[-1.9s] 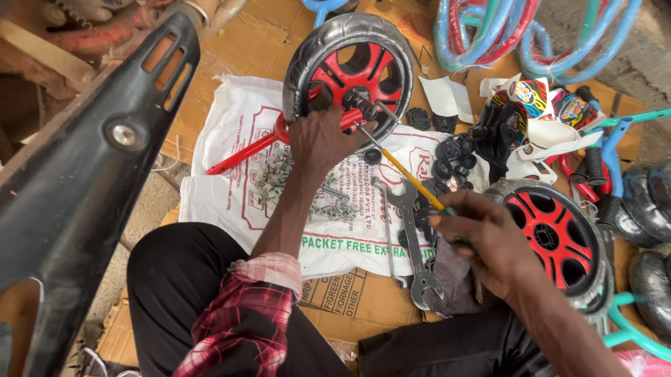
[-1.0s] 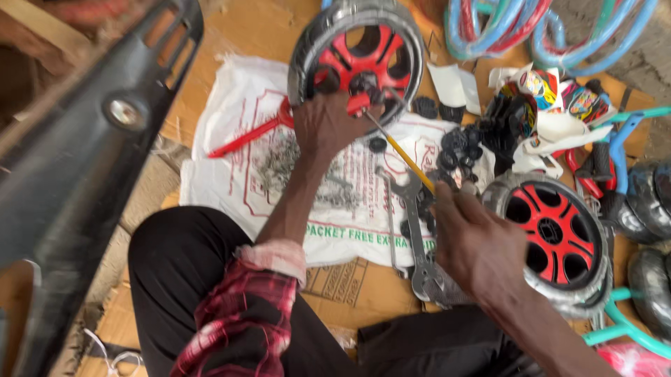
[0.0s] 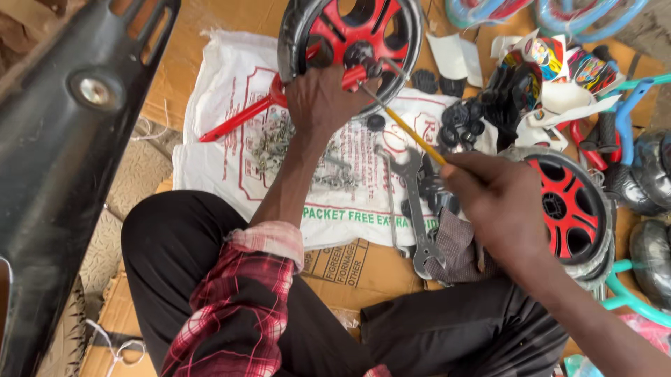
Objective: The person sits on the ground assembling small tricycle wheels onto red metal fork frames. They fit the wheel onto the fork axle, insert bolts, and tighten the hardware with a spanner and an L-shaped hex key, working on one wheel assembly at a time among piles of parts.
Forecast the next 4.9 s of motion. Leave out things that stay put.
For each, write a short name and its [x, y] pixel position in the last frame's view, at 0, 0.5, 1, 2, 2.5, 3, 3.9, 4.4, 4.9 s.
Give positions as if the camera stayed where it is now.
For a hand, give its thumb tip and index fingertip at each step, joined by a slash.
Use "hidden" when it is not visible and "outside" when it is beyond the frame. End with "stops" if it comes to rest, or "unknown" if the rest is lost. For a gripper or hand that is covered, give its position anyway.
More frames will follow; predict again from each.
red-spoked wheel with red fork: [348, 50] [347, 45] [349, 45] [347, 45] [350, 46] [347, 46] [352, 56] [352, 67] [359, 71]
left hand: [382, 81]/[341, 89] [379, 84]/[340, 89] [381, 85]/[341, 88] [387, 82]/[343, 87] [393, 81]/[347, 85] [392, 74]/[345, 81] [409, 75]/[351, 88] [415, 76]/[351, 80] [421, 78]/[361, 83]
right hand: [454, 182]/[457, 163] [455, 183]/[460, 160] [451, 172]/[434, 166] [448, 181]/[454, 162] [445, 180]/[433, 175] [443, 182]/[443, 169] [444, 184]/[436, 175] [446, 185]/[455, 158] [452, 183]/[458, 154]

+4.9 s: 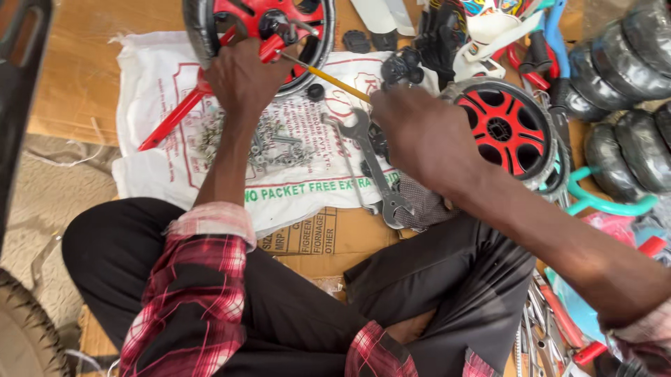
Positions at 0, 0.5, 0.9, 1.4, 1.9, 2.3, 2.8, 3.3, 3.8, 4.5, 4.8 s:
red-spoked wheel with red fork: [260, 29] [255, 11] [249, 9] stops
left hand: [322, 22]/[268, 42] [310, 31]/[262, 54] [306, 26]/[258, 45] [310, 31]/[257, 53] [309, 24]/[261, 46] [307, 23]/[255, 46] [308, 26]/[257, 49] [309, 20]/[257, 39] [306, 25]/[259, 48] [308, 31]/[255, 51] [306, 27]/[257, 44]
right hand: [375, 117]/[376, 89] [369, 129]/[364, 121] [377, 124]/[378, 98] [378, 126]/[379, 99] [368, 137]/[365, 122] [375, 133]/[372, 106] [374, 127]/[372, 104] [366, 132]/[365, 115] [374, 125]/[369, 92] [380, 124]/[375, 91] [375, 132]/[374, 114]

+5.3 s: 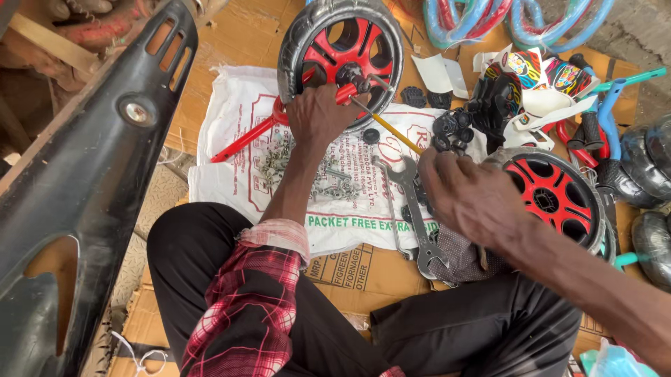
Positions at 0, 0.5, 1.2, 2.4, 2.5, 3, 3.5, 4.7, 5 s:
red-spoked wheel with red fork: [339, 69] [341, 67] [340, 67] [344, 66] [344, 66] [346, 65] [352, 38] [332, 86] [332, 86]
yellow screwdriver with green handle: [411, 146] [414, 147] [409, 156] [392, 197] [395, 218] [378, 222] [381, 227] [385, 234] [385, 234]
left hand: [382, 90]/[337, 99] [382, 90]/[338, 98] [388, 83]/[340, 95] [375, 97]/[337, 104] [374, 96]/[338, 104] [366, 98]/[338, 95] [370, 83]/[347, 80] [373, 113]/[357, 115] [373, 115]/[357, 110]
right hand: [439, 184]/[436, 153] [430, 182]/[428, 159] [423, 187]/[422, 166] [399, 225]/[400, 217] [402, 245]/[410, 236] [395, 258]/[395, 245] [397, 259]/[396, 245] [400, 95]/[423, 75] [396, 93]/[420, 86]

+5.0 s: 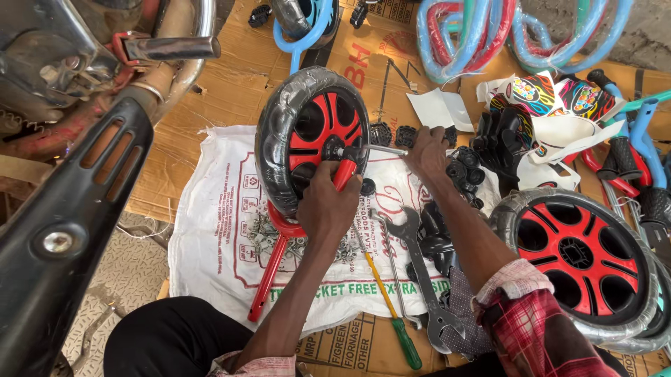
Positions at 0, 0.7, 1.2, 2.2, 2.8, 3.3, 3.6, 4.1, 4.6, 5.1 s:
red-spoked wheel with red fork: [312, 149] [313, 149] [313, 148] [293, 143] [253, 144] [252, 149] [250, 158] [245, 157] stops
black plastic pedal: [408, 136] [431, 150] [431, 146] [382, 120] [338, 106] [344, 104] [337, 103] [334, 102] [337, 107] [329, 110]
left hand: [359, 175]/[342, 170] [359, 177]/[343, 176] [359, 176]/[344, 178] [339, 163]/[332, 175] [308, 152]/[311, 163] [315, 149]/[311, 149] [313, 154]/[309, 148] [340, 117]/[296, 84] [311, 131]/[294, 98] [324, 132]/[301, 92]
right hand: [388, 143]/[414, 132] [457, 143]/[438, 143] [433, 157]/[437, 156] [355, 250]/[348, 240] [338, 263]/[331, 251] [325, 230]/[320, 223] [298, 225]/[308, 198] [354, 209]/[353, 201] [439, 15]/[434, 17] [349, 55]/[361, 53]

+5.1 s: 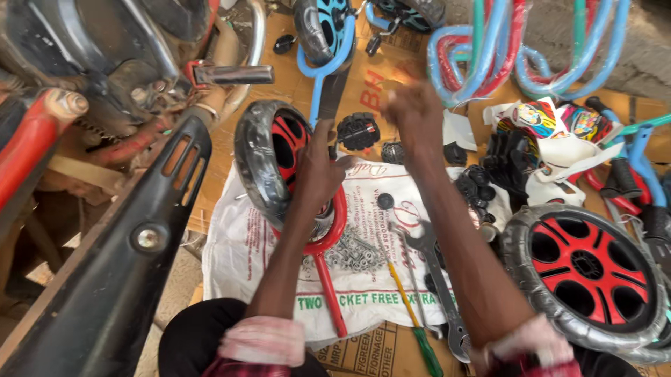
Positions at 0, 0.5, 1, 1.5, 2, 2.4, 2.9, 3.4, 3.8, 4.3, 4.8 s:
red-spoked wheel with red fork: [283, 170] [283, 171] [282, 170] [281, 169] [281, 170] [281, 169] [281, 169] [282, 172] [283, 169] [332, 144] [369, 156]
black plastic pedal: [358, 131] [359, 128] [358, 126] [358, 127] [357, 128] [357, 129] [358, 129] [363, 131] [361, 131] [405, 82] [272, 149]
left hand: [355, 150]/[337, 114] [365, 115]/[351, 115] [363, 123]/[354, 119] [369, 126]/[357, 122] [372, 126]/[358, 121] [373, 128]/[359, 125] [376, 126]/[357, 124] [357, 104]/[345, 97] [376, 146]/[344, 113] [396, 109]/[390, 62] [302, 125]/[317, 131]
right hand: [386, 84]/[395, 82] [387, 144]/[389, 141] [372, 134]/[379, 135] [372, 138]/[376, 129] [373, 135]/[379, 134] [372, 134]/[379, 135] [372, 136]/[379, 137] [379, 139]/[390, 129] [418, 234]/[409, 234] [386, 279]/[370, 270] [367, 279]/[378, 252]

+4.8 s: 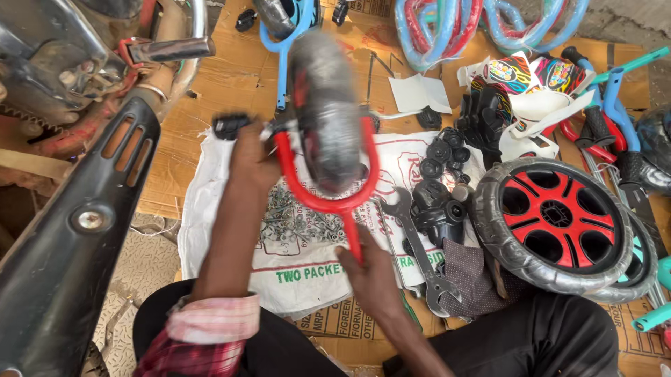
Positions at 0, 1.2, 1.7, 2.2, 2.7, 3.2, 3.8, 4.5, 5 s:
red-spoked wheel with red fork: [327, 124] [254, 149] [258, 153] [255, 153] [253, 150] [253, 149] [252, 149] [239, 159] [245, 156]
black plastic pedal: [231, 126] [212, 175] [213, 178] [212, 180] [214, 181] [213, 182] [214, 182] hidden hidden
black plastic pedal: hidden [362, 114] [379, 97] [357, 92] [328, 111] [328, 111] [326, 111] [307, 115] [316, 113]
left hand: [257, 98]/[276, 104] [308, 139]/[300, 105] [327, 118]/[318, 128] [331, 115]/[320, 123] [334, 114]/[310, 105] [335, 114]/[314, 108] [336, 111]/[313, 111] [302, 125]/[287, 124] [310, 119]/[289, 122]
right hand: [334, 244]/[345, 218] [343, 120]/[374, 87] [389, 96]/[392, 83] [356, 97]/[376, 83] [357, 183]/[355, 180] [345, 236]/[341, 222] [362, 217]/[359, 208] [295, 250]/[286, 229] [342, 234]/[337, 221]

